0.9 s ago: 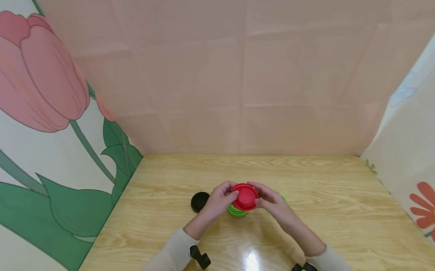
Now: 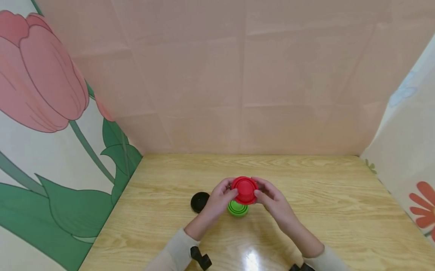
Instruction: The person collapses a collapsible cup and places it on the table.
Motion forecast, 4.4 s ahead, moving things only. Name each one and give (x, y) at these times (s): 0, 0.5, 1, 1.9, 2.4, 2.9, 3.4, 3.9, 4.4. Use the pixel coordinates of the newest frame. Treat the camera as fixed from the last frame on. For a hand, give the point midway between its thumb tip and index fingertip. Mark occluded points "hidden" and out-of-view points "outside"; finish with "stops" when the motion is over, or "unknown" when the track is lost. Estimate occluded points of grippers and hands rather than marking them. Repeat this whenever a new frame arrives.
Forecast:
red collapsible cup: (245, 190) (244, 189) (245, 191) (245, 190) (245, 193) (247, 205) stops
left hand: (248, 185) (248, 187) (249, 189) (247, 186) (249, 191) (251, 194) (253, 196) stops
right hand: (260, 186) (259, 187) (259, 188) (265, 191) (262, 192) (259, 195) stops

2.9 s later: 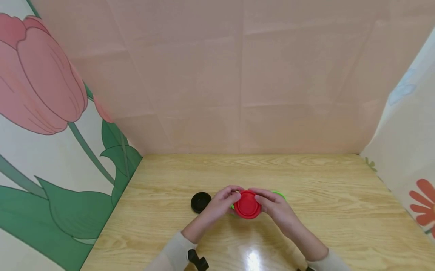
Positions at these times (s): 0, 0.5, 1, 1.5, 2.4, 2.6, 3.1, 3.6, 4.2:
red collapsible cup: (247, 205) (248, 206) (248, 210) (249, 207) (244, 198) (245, 195) (251, 197) (252, 195) (247, 190)
left hand: (250, 193) (253, 196) (253, 200) (253, 196) (247, 193) (250, 195) (256, 209) (249, 191) (245, 185)
right hand: (259, 194) (258, 195) (258, 199) (259, 197) (265, 194) (267, 191) (264, 190) (267, 189) (262, 183)

